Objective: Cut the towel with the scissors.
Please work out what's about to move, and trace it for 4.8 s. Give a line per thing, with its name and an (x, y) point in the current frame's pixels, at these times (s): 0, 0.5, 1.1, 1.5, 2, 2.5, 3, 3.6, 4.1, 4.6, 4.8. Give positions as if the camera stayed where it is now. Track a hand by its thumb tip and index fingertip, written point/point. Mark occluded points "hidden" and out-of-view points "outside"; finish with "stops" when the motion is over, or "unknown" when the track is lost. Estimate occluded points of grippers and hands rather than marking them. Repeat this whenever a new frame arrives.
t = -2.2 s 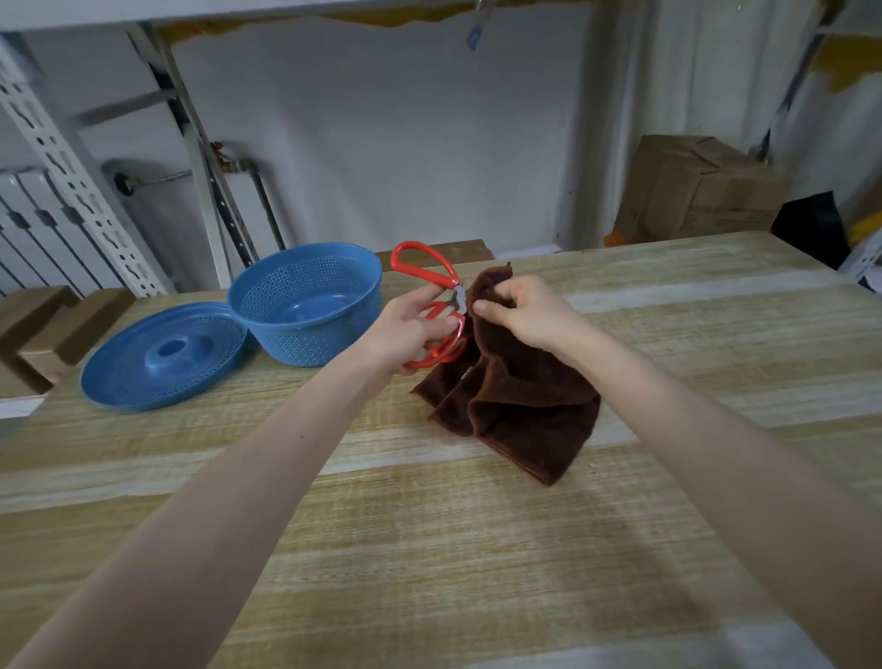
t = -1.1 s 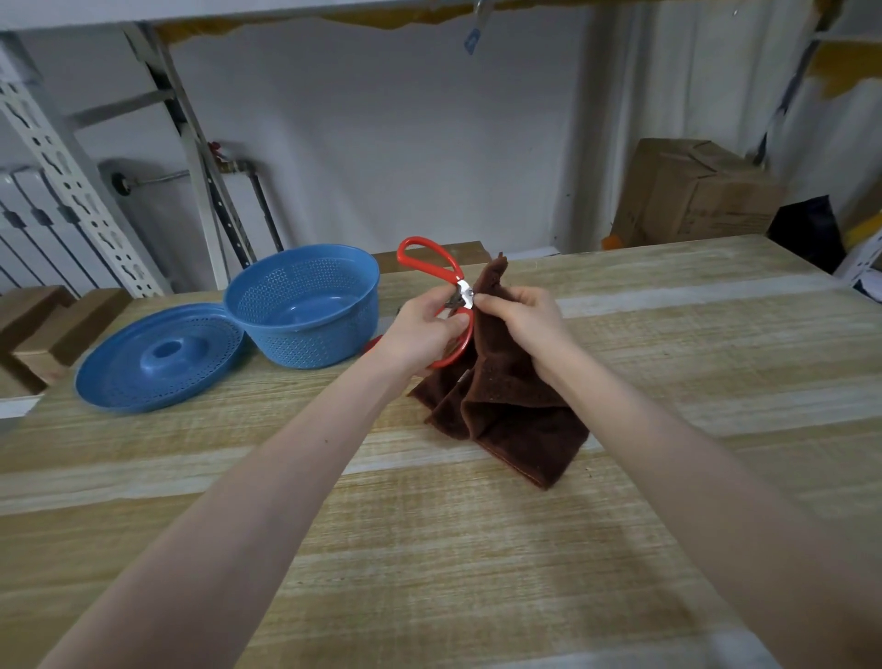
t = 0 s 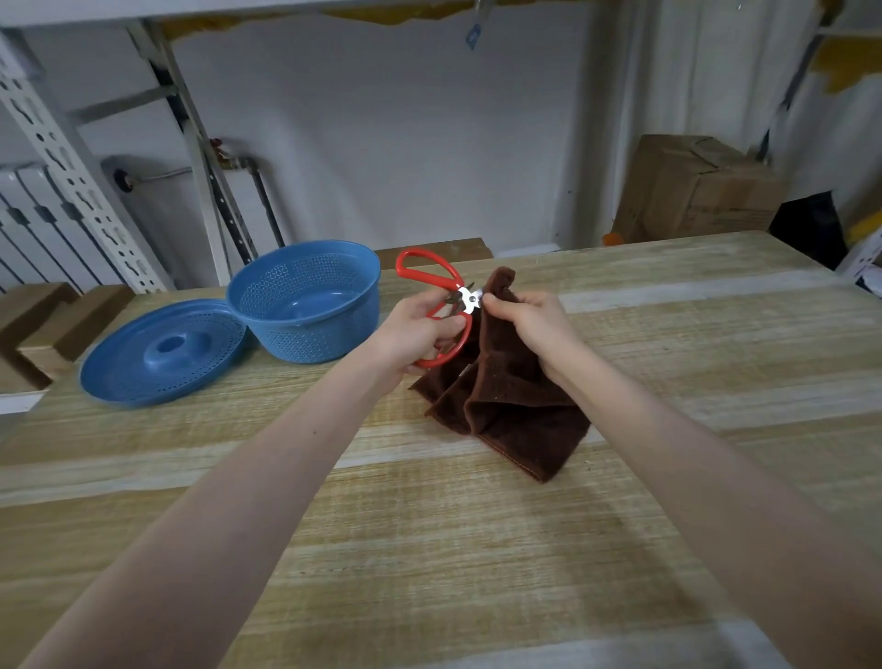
red-handled scissors: (463, 295) (457, 293) (424, 279) (453, 309) (465, 305) (461, 309) (446, 298) (453, 282) (462, 282) (454, 312) (450, 315)
brown towel: (507, 386) (511, 385) (517, 377) (501, 387) (485, 402) (485, 405) (498, 369) (490, 390) (487, 390) (492, 397) (490, 396)
left hand: (460, 319)/(471, 286) (452, 312)/(462, 281) (422, 298)/(420, 257) (389, 325)/(445, 259) (410, 320)/(428, 248) (474, 347)/(464, 346) (447, 326)/(449, 299) (451, 344)/(459, 293) (433, 334)/(471, 314) (440, 353)/(446, 267) (449, 359)/(439, 284)
right hand: (478, 300)/(480, 315) (487, 304)/(486, 312) (537, 271)/(523, 292) (521, 286)/(486, 302) (468, 300)/(466, 308) (476, 292)/(475, 299) (541, 240)/(529, 274) (459, 293)/(461, 304) (462, 292)/(463, 297) (456, 317)/(454, 325) (450, 320)/(450, 323)

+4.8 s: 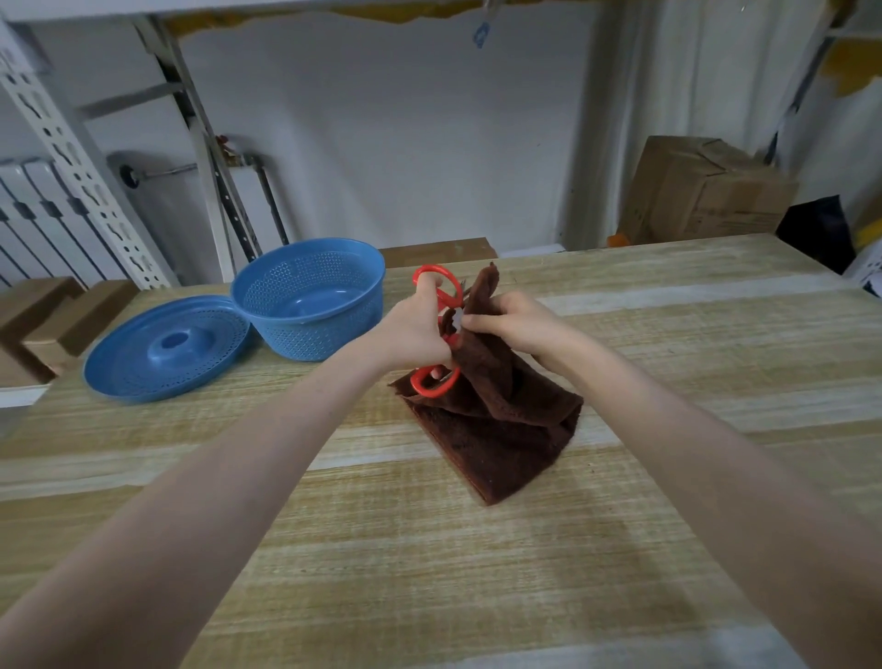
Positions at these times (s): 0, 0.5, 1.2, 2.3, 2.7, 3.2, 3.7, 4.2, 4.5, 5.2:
red-handled scissors: (455, 314) (452, 299) (457, 286) (452, 310) (456, 304) (457, 292) (458, 312) (457, 317) (458, 314) (428, 292)
brown towel: (493, 397) (493, 399) (496, 397) (513, 381) (511, 381) (508, 379) (512, 383) (515, 379) (514, 380) (494, 379)
left hand: (452, 359)/(444, 283) (443, 351)/(448, 292) (460, 328)/(455, 272) (450, 337)/(453, 292) (458, 332)/(459, 286) (455, 317)/(455, 278) (454, 323)/(450, 286) (453, 335)/(442, 288) (455, 328)/(443, 283) (431, 306)/(404, 269)
right hand: (454, 320)/(454, 323) (459, 301)/(464, 328) (462, 286)/(462, 306) (457, 320)/(475, 328) (465, 317)/(464, 318) (468, 298)/(471, 307) (464, 304)/(495, 319) (475, 295)/(491, 314) (465, 303)/(480, 319) (495, 262)/(468, 289)

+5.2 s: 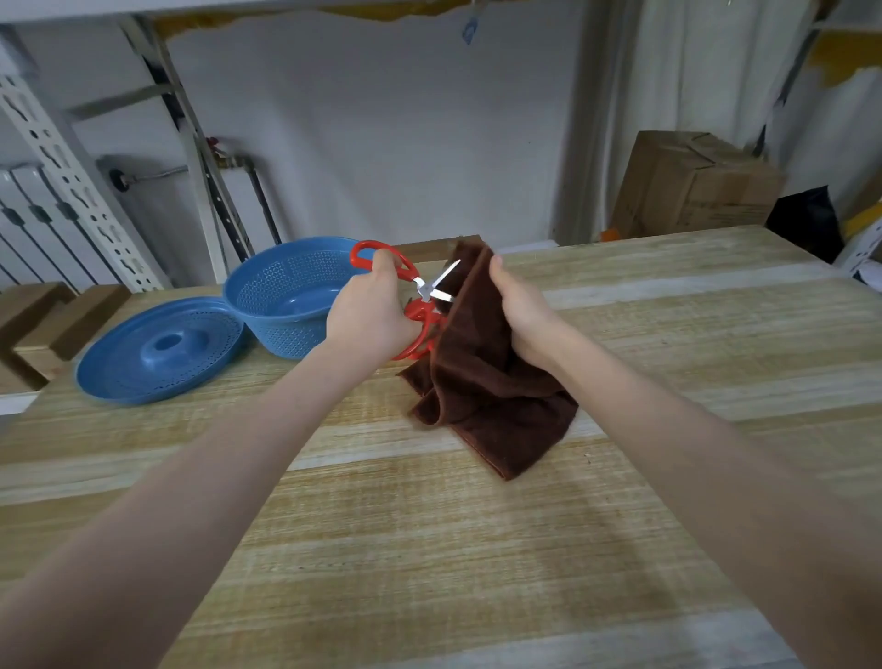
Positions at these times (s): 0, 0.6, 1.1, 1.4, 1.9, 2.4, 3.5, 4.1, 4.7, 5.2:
red-handled scissors: (422, 287) (435, 292) (440, 290) (448, 291) (436, 298) (436, 300) (442, 299) stops
brown towel: (489, 372) (489, 384) (495, 377) (489, 382) (495, 382) (498, 375) (506, 380) (505, 374) (509, 391) (507, 383)
left hand: (425, 301)/(397, 265) (431, 304)/(413, 271) (435, 309)/(415, 263) (442, 301)/(429, 262) (450, 324)/(412, 276) (459, 323)/(417, 282) (446, 313)/(432, 283) (445, 314)/(428, 282) (440, 311)/(418, 282) (449, 320)/(428, 287)
right hand: (488, 256)/(462, 284) (439, 297)/(451, 300) (481, 283)/(466, 300) (453, 307)/(449, 303) (480, 285)/(481, 296) (512, 284)/(501, 281) (466, 284)/(493, 307) (492, 256)/(506, 289) (456, 310)/(456, 308) (466, 280)/(476, 310)

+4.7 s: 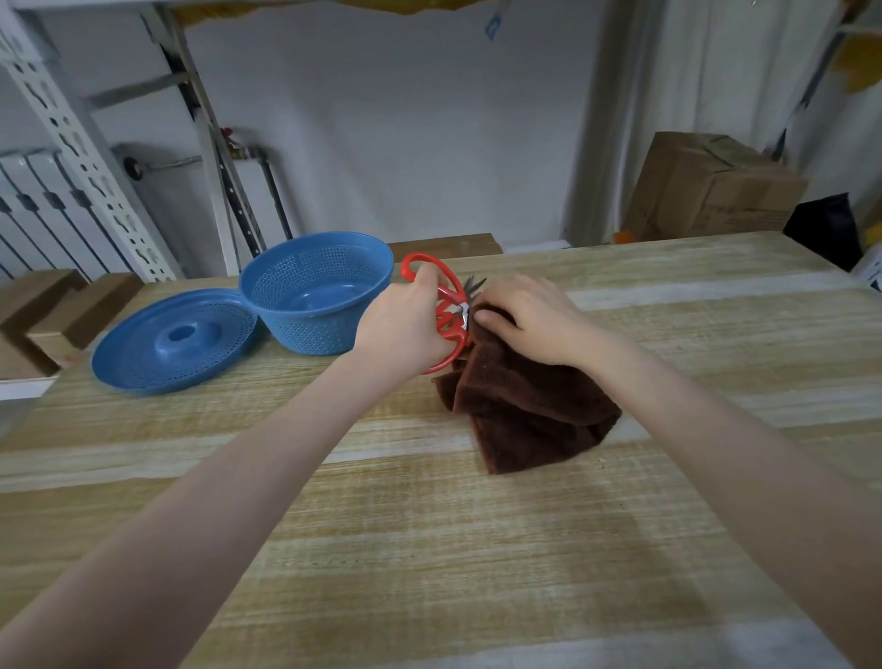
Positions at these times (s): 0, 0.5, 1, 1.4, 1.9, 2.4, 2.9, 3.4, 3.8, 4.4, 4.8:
brown towel: (524, 393) (522, 385) (523, 387) (524, 388) (520, 385) (527, 386) (529, 366) (519, 379) (528, 384) (530, 368) (523, 377)
left hand: (457, 311)/(436, 281) (466, 320)/(445, 287) (466, 326)/(447, 291) (468, 326)/(445, 289) (460, 320)/(438, 286) (468, 319)/(444, 286) (462, 337)/(420, 287) (471, 344)/(440, 292) (467, 307)/(449, 277) (482, 339)/(454, 278) (480, 345)/(458, 278)
right hand: (473, 310)/(472, 309) (484, 280)/(493, 311) (486, 285)/(500, 316) (487, 308)/(486, 311) (488, 302)/(485, 304) (501, 309)/(494, 309) (559, 242)/(552, 278) (487, 293)/(494, 278) (473, 311)/(478, 316) (515, 266)/(505, 284) (474, 290)/(486, 305)

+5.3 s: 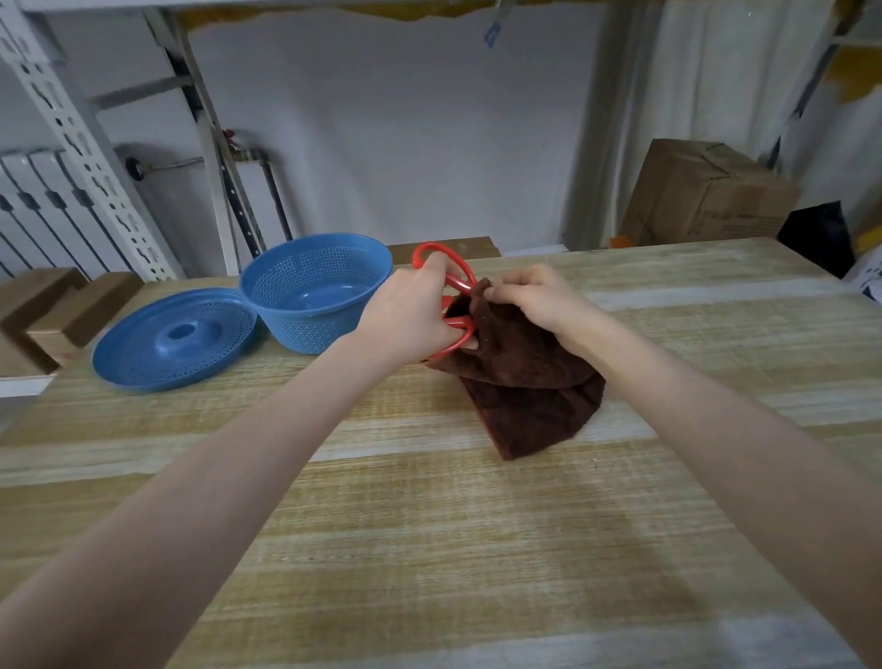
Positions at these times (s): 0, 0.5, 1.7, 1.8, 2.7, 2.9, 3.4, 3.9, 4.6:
red-handled scissors: (466, 292) (469, 304) (472, 311) (471, 315) (449, 276) (449, 273) (458, 282) (450, 291) (455, 296)
brown towel: (526, 370) (534, 374) (534, 374) (539, 375) (529, 357) (525, 362) (522, 377) (532, 351) (505, 392)
left hand: (476, 333)/(452, 276) (480, 348)/(460, 286) (477, 335)/(452, 289) (482, 342)/(451, 291) (446, 290)/(419, 256) (446, 284)/(412, 246) (465, 301)/(427, 256) (462, 319)/(407, 262) (470, 306)/(438, 282)
right hand: (482, 291)/(477, 303) (482, 302)/(481, 320) (491, 304)/(489, 320) (502, 304)/(500, 319) (542, 266)/(524, 272) (511, 265)/(496, 279) (470, 290)/(467, 303) (553, 236)/(538, 263) (487, 299)/(489, 297)

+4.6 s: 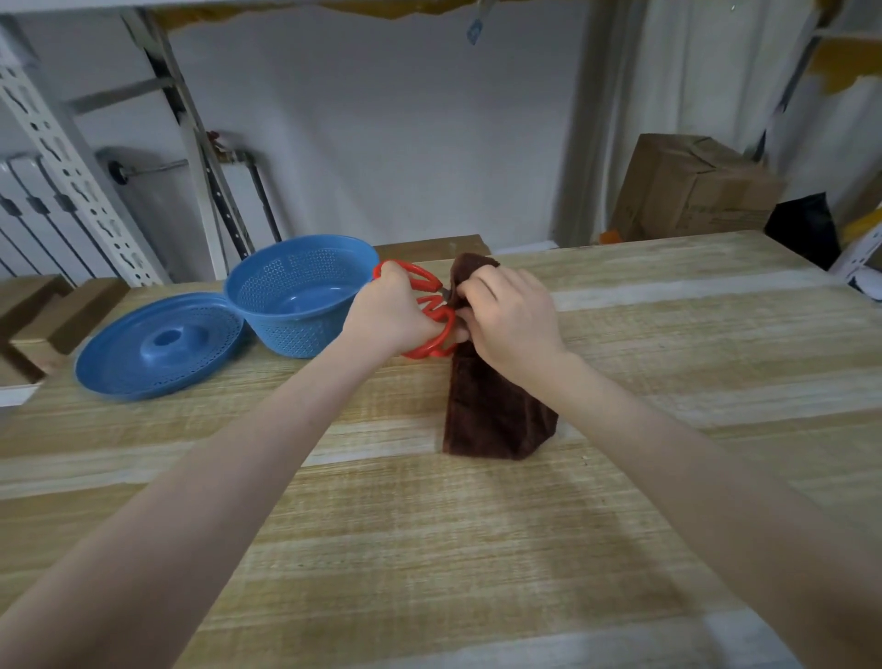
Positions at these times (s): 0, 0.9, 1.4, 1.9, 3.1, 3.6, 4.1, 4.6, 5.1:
red-handled scissors: (441, 297) (439, 305) (432, 296) (431, 269) (423, 271) (436, 247) (436, 283) (444, 283) (451, 295)
brown towel: (493, 392) (483, 386) (515, 347) (461, 355) (467, 391) (582, 246) (567, 346) (544, 343) (549, 340)
left hand: (456, 307)/(424, 283) (474, 338)/(412, 293) (456, 326)/(398, 285) (428, 285)/(384, 255) (449, 294)/(379, 270) (451, 262)/(387, 245) (444, 294)/(403, 282) (442, 299)/(411, 279) (449, 306)/(407, 294)
right hand: (473, 299)/(475, 297) (472, 319)/(473, 301) (533, 263)/(529, 260) (501, 289)/(468, 288) (487, 294)/(501, 313) (676, 126)/(678, 122) (503, 287)/(486, 294) (451, 285)/(456, 305) (459, 304)/(471, 308)

